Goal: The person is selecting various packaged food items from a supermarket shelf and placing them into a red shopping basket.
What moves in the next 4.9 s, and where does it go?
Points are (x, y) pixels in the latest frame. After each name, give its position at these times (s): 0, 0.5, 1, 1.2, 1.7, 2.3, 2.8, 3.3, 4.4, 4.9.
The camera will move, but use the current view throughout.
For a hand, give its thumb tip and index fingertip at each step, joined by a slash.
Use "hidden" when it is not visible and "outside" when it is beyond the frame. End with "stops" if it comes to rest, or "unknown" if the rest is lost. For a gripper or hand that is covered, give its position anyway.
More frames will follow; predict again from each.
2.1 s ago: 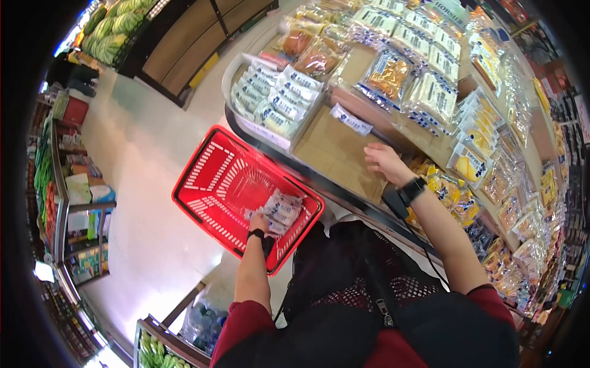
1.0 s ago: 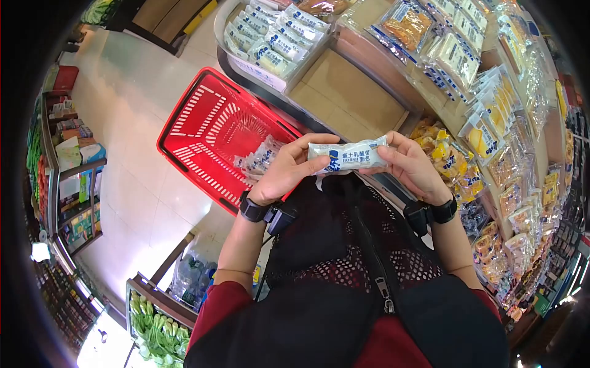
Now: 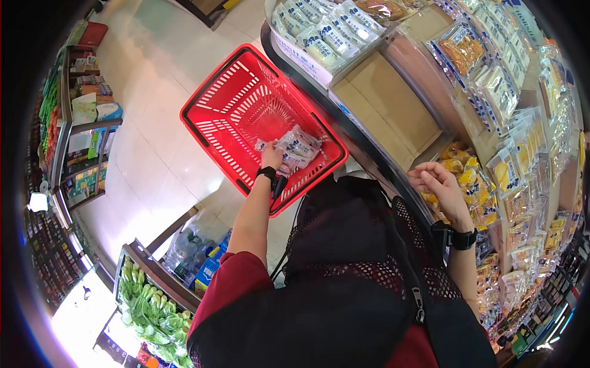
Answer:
white and blue bread packet: (298, 147) (298, 147) (298, 147) (298, 147) (298, 147) hidden hidden hidden (304, 135) (419, 97)
white and blue bread packet: hidden hidden hidden (274, 144) (358, 91) (435, 96) (428, 92) (432, 105) stops
left hand: (280, 151)/(274, 142) (274, 163)/(272, 153) (272, 162)/(272, 156) (272, 153)/(270, 151) (312, 76)/(314, 71) (419, 78)/(415, 74) (421, 94)/(415, 89) (296, 51)/(298, 52) (287, 130)/(283, 128) (393, 76)/(390, 75)
right hand: (423, 172)/(416, 169) (424, 171)/(417, 169) (426, 168)/(419, 167) (428, 161)/(420, 159) (465, 166)/(456, 159) (490, 216)/(484, 208) (487, 215)/(483, 208) (480, 205)/(474, 198) (466, 186)/(457, 180) (478, 195)/(472, 186)

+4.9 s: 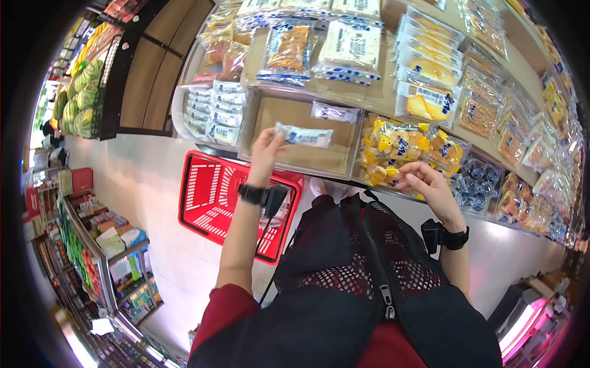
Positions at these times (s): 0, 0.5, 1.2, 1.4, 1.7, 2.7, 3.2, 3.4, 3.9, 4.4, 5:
white and blue bread packet: (304, 136) (333, 125) (330, 131) stops
white and blue bread packet: hidden hidden hidden hidden (275, 215) (310, 163) (329, 142) stops
white and blue bread packet: hidden hidden hidden hidden hidden hidden hidden hidden hidden (275, 203) (276, 188)
left hand: (279, 134)/(281, 132) (314, 123)/(314, 122) (258, 201)/(253, 199) (269, 209)/(260, 204) (269, 210)/(265, 210) (255, 212)/(254, 205) (262, 225)/(261, 224) (267, 221)/(266, 220) (278, 208)/(269, 201) (268, 207)/(264, 206) (254, 203)/(250, 191)
right hand: (409, 176)/(401, 171) (424, 188)/(417, 184) (386, 182)/(380, 179) (379, 185)/(374, 182) (349, 184)/(346, 181) (320, 169)/(312, 155) (341, 145)/(338, 138) (341, 163)/(342, 156) (332, 174)/(334, 162) (315, 177)/(314, 167) (285, 200)/(279, 185)

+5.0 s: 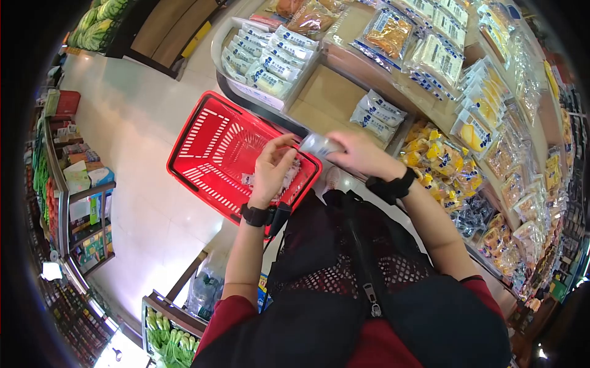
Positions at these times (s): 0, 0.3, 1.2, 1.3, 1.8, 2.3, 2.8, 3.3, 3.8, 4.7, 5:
white and blue bread packet: (372, 123) (372, 123) (364, 119) (369, 118) (373, 105) (382, 109) stops
white and blue bread packet: (319, 144) (364, 129) (358, 132) (358, 132) (358, 132) (365, 108) (374, 122) stops
white and blue bread packet: hidden hidden hidden hidden hidden hidden hidden (285, 166) (289, 158) (367, 121) (360, 128)
left hand: (293, 152)/(290, 138) (254, 157)/(253, 151) (351, 112)/(344, 106) (351, 115)/(346, 109) (354, 99)/(349, 94) (351, 103)/(348, 89) (266, 111)/(267, 107) (280, 162)/(271, 155) (278, 156)/(273, 153) (357, 109)/(355, 107) (344, 119)/(338, 111)
right hand: (330, 159)/(326, 142) (365, 135)/(367, 124) (372, 123)/(371, 124) (377, 121)/(376, 120) (376, 111)/(378, 107) (374, 115)/(375, 113) (381, 125)/(390, 119) (396, 169)/(400, 164) (388, 164)/(391, 159) (380, 133)/(378, 126) (380, 128)/(379, 128)

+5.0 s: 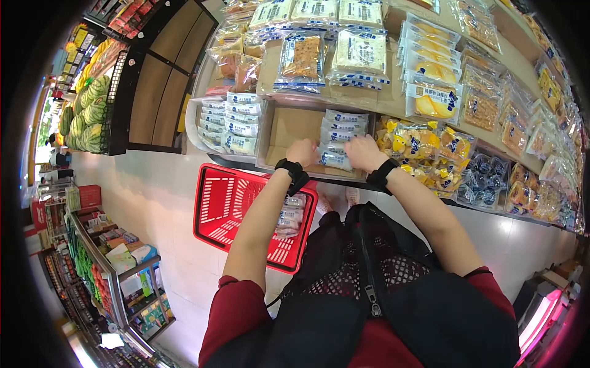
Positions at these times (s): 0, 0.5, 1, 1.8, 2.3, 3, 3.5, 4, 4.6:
white and blue bread packet: hidden hidden hidden hidden hidden (277, 220) (334, 164) (340, 163) (339, 167)
left hand: (319, 157)/(312, 152) (319, 155)/(314, 146) (320, 150)/(318, 143) (243, 205)/(243, 205) (293, 224)/(285, 220) (253, 230)/(254, 226) (315, 161)/(314, 158) (320, 157)/(322, 154) (265, 224)/(261, 222)
right hand: (351, 153)/(351, 153) (349, 146)/(352, 146) (352, 147)/(352, 146) (362, 183)/(364, 174) unknown

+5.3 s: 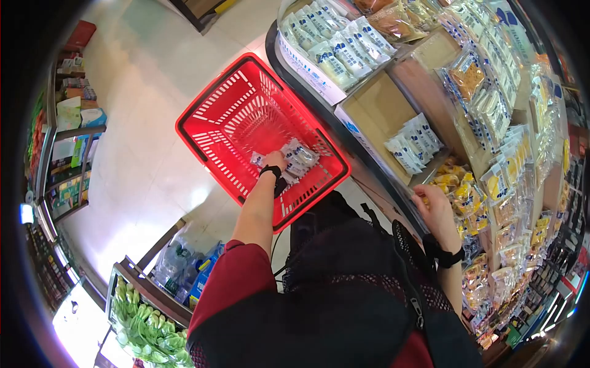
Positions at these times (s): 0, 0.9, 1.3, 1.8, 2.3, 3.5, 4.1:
white and blue bread packet: hidden (425, 148) (413, 141) (404, 142) (406, 156) stops
white and blue bread packet: hidden hidden hidden hidden hidden (328, 155) (423, 145)
left hand: (286, 163)/(281, 158) (414, 131)/(412, 125) (405, 125)/(402, 121) (391, 128)/(389, 121) (303, 99)/(302, 91) (302, 141)/(299, 141) (411, 122)/(408, 121)
right hand: (415, 198)/(418, 190) (433, 163)/(435, 157) (425, 155)/(427, 152) (420, 151)/(419, 153) (425, 182)/(427, 177) (408, 180)/(410, 166) (435, 163)/(436, 158)

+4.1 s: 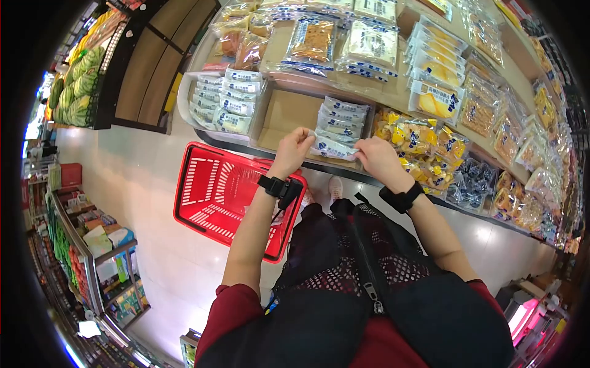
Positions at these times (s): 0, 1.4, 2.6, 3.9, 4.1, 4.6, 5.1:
white and blue bread packet: (334, 148) (335, 168) stops
white and blue bread packet: hidden hidden (269, 220) (336, 105) (341, 103) (325, 98) (307, 103)
left hand: (313, 138)/(313, 137) (263, 219)/(258, 215) (277, 220)/(268, 220) (324, 106)/(319, 103) (327, 99)/(322, 97) (301, 96)/(299, 93) (290, 100)/(286, 96)
right hand: (358, 153)/(358, 148) (362, 180)/(362, 176) (364, 186)/(364, 182) (359, 117)/(355, 105) (359, 121)/(357, 109) (352, 133)/(351, 125) (352, 146)/(352, 136)

